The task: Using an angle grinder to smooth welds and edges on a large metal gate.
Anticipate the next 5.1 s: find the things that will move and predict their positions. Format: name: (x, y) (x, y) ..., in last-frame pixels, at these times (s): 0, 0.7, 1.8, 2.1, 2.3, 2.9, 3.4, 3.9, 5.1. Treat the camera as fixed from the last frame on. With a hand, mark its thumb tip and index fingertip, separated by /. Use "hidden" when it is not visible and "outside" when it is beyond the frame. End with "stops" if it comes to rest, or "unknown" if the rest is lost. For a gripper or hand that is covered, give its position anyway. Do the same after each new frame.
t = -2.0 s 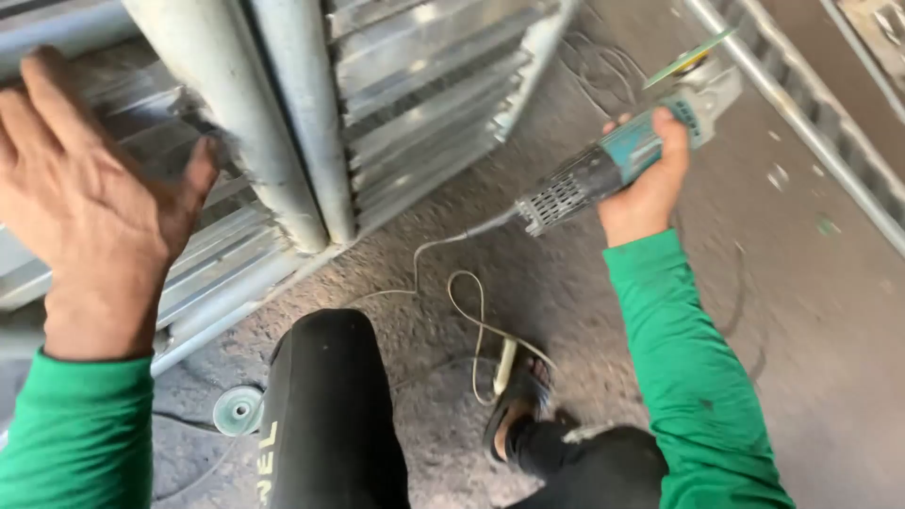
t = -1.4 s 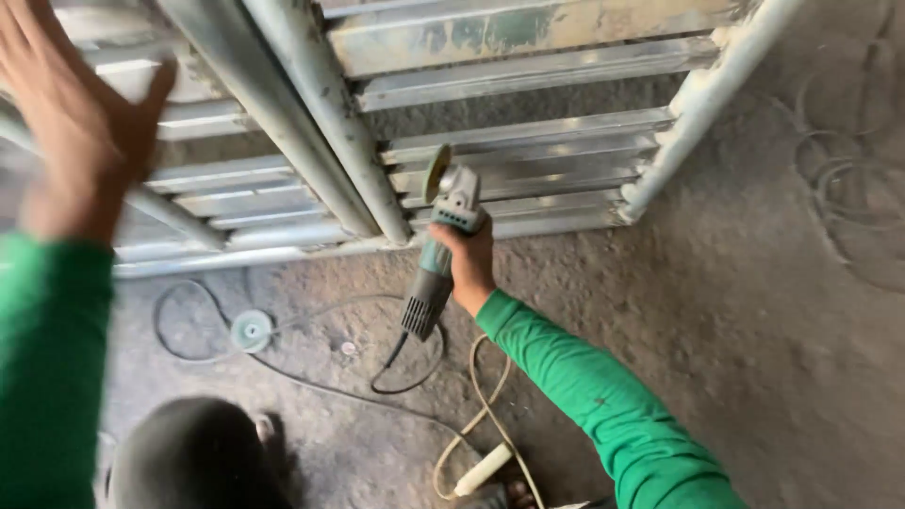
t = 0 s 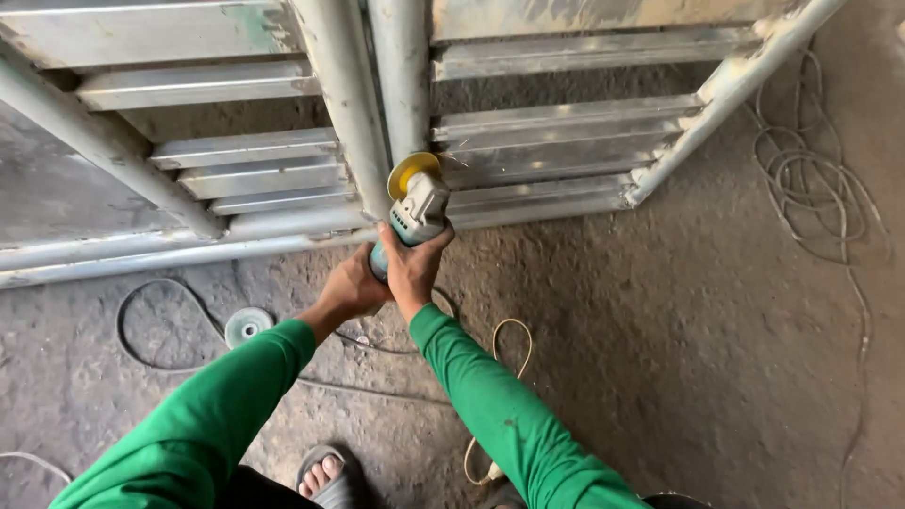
teal and silver angle grinder: (407, 226) (396, 224) (398, 217) (406, 240) (405, 233) (425, 264) (434, 254) (439, 249) (442, 249)
left hand: (404, 293)/(381, 258) (397, 287)/(379, 250) (394, 292)/(377, 256) (400, 314)/(369, 282) (402, 315)/(364, 280) (437, 329)/(401, 312) (458, 316)/(417, 297) (461, 312)/(420, 291) (479, 308)/(438, 288)
right hand: (383, 224)/(436, 216) (372, 225)/(432, 210) (377, 214)/(435, 200) (391, 226)/(429, 222) (394, 222)/(427, 219) (414, 253)/(433, 246) (421, 247)/(440, 232) (428, 244)/(447, 230) (428, 248)/(445, 227)

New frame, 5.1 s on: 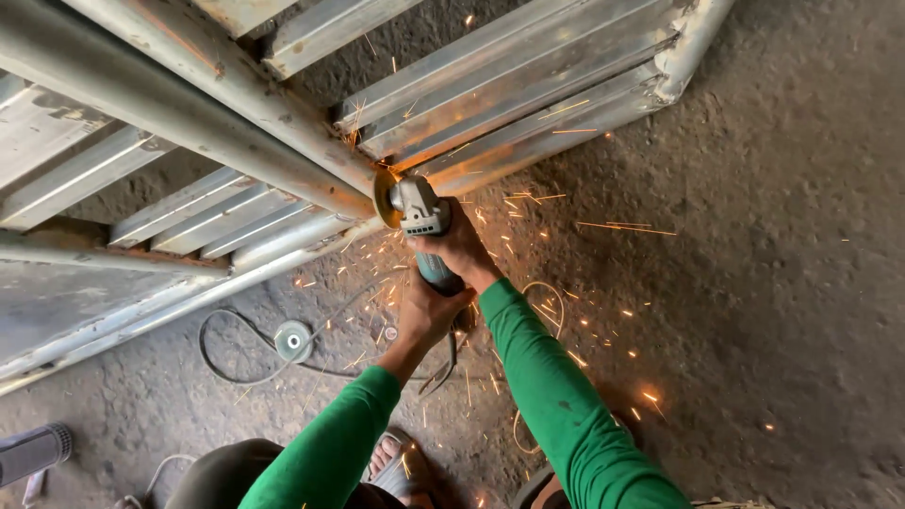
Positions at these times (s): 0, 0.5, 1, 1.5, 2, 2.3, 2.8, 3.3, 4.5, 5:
teal and silver angle grinder: (426, 238) (422, 236) (403, 246) (396, 257) (385, 246) (388, 245) (405, 263) (405, 249) (406, 228) (405, 226)
left hand: (478, 293)/(436, 277) (470, 298)/(429, 274) (427, 314)/(396, 292) (410, 320)/(390, 292) (406, 316)/(381, 286) (409, 318)/(386, 288) (427, 333)/(400, 306) (436, 319)/(402, 300) (456, 291)/(415, 278) (458, 284)/(419, 269)
right hand: (405, 244)/(427, 209) (398, 242)/(428, 208) (371, 243)/(423, 222) (359, 243)/(414, 227) (351, 237)/(411, 219) (353, 243)/(416, 225) (378, 257)/(425, 243) (382, 251)/(419, 227) (381, 239)/(410, 196) (381, 234)/(406, 189)

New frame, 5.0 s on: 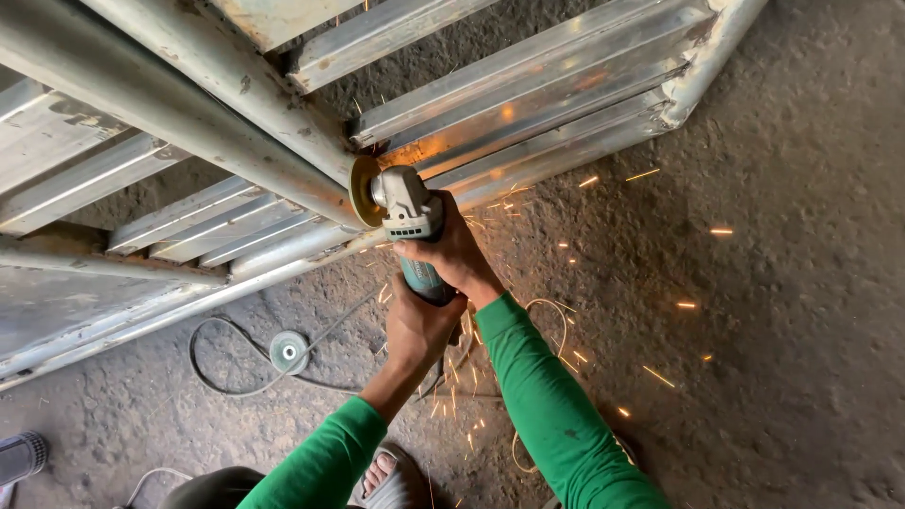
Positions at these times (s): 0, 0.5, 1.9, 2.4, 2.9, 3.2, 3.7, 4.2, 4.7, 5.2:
teal and silver angle grinder: (413, 240) (415, 237) (420, 243) (421, 240) (423, 236) (421, 238) (429, 238) (402, 223) (402, 220) (365, 200)
left hand: (465, 300)/(424, 283) (468, 300)/(427, 283) (463, 300)/(426, 290) (460, 304)/(429, 291) (469, 301)/(431, 288) (480, 297)/(436, 286) (490, 301)/(443, 285) (459, 302)/(411, 281) (462, 296)/(414, 270) (442, 280)/(386, 255)
right hand: (390, 249)/(415, 203) (392, 251)/(416, 208) (406, 251)/(420, 217) (406, 249)/(423, 216) (409, 246)/(424, 214) (397, 249)/(424, 205) (402, 250)/(431, 213) (371, 238)/(408, 192) (371, 235)/(405, 186) (334, 218)/(372, 146)

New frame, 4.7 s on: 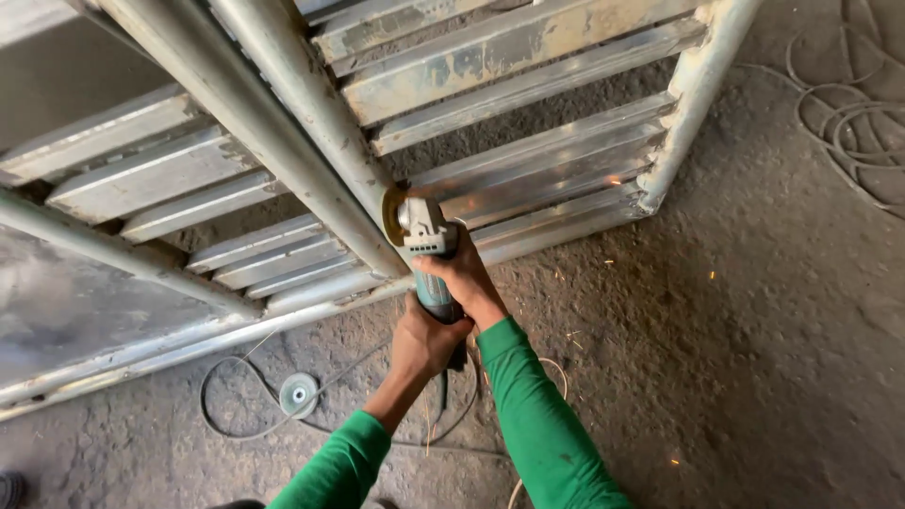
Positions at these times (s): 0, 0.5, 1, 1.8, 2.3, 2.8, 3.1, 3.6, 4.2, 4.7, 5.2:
teal and silver angle grinder: (427, 259) (403, 235) (402, 228) (385, 206) (385, 197) (388, 198) (389, 201) (398, 215) (387, 204) (375, 187) (356, 136)
left hand: (472, 326)/(431, 306) (458, 301)/(412, 284) (459, 295)/(412, 279) (451, 273)/(399, 254) (460, 270)/(402, 254) (462, 269)/(404, 257) (462, 271)/(402, 257) (466, 289)/(408, 273) (459, 269)/(401, 256) (446, 264)/(385, 251) (434, 228)/(371, 217)
right hand: (404, 264)/(431, 234) (381, 241)/(412, 198) (376, 233)/(409, 193) (353, 206)/(391, 162) (355, 201)/(394, 157) (360, 203)/(399, 156) (358, 206)/(397, 161) (369, 219)/(406, 177) (358, 208)/(396, 164) (341, 190)/(385, 145) (312, 137)/(364, 89)

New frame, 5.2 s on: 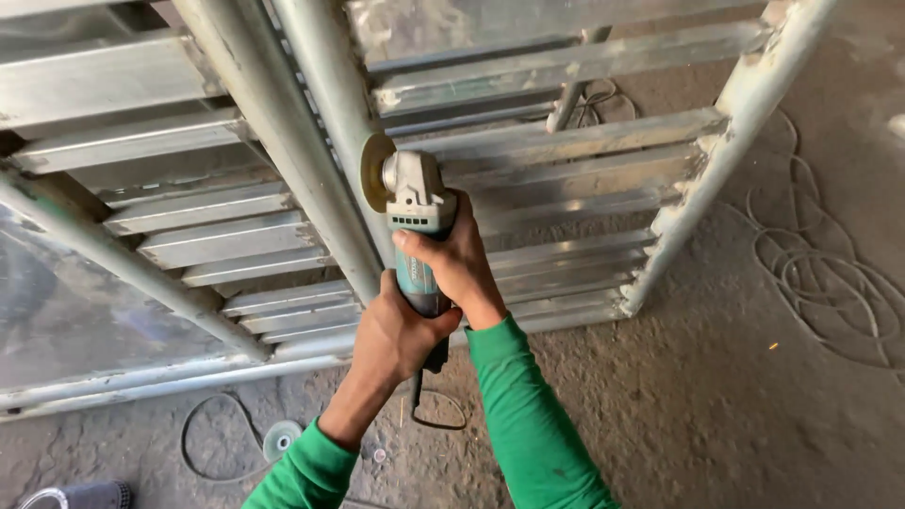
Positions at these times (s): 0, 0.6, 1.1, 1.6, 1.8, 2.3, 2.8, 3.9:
teal and silver angle grinder: (414, 236) (404, 211) (396, 202) (390, 160) (381, 98) (379, 83) (382, 61) (395, 93)
left hand: (463, 316)/(409, 296) (469, 294)/(408, 283) (466, 290)/(400, 272) (468, 263)/(398, 243) (463, 226)/(387, 196) (460, 203)/(383, 177) (467, 186)/(391, 166) (483, 214)/(399, 194)
right hand: (388, 239)/(425, 201) (381, 211)/(422, 170) (376, 205)/(418, 158) (362, 162)/(408, 123) (347, 107)/(402, 66) (334, 69)/(388, 35) (329, 52)/(382, 20) (347, 90)/(398, 58)

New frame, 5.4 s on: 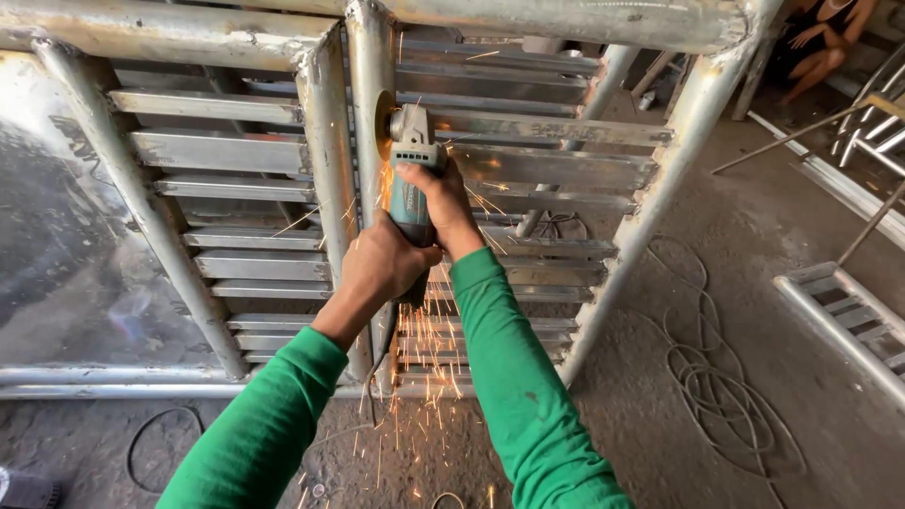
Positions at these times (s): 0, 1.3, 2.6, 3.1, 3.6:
teal and silver angle grinder: (410, 174) (521, 347) (555, 313) (557, 310) (564, 309)
left hand: (443, 254)/(396, 236) (502, 421)/(480, 381) (529, 369)/(516, 332) (536, 366)/(517, 332) (541, 364)/(524, 331)
right hand: (382, 164)/(407, 155) (520, 333)/(540, 337) (546, 302)/(576, 311) (551, 305)/(578, 311) (556, 303)/(585, 308)

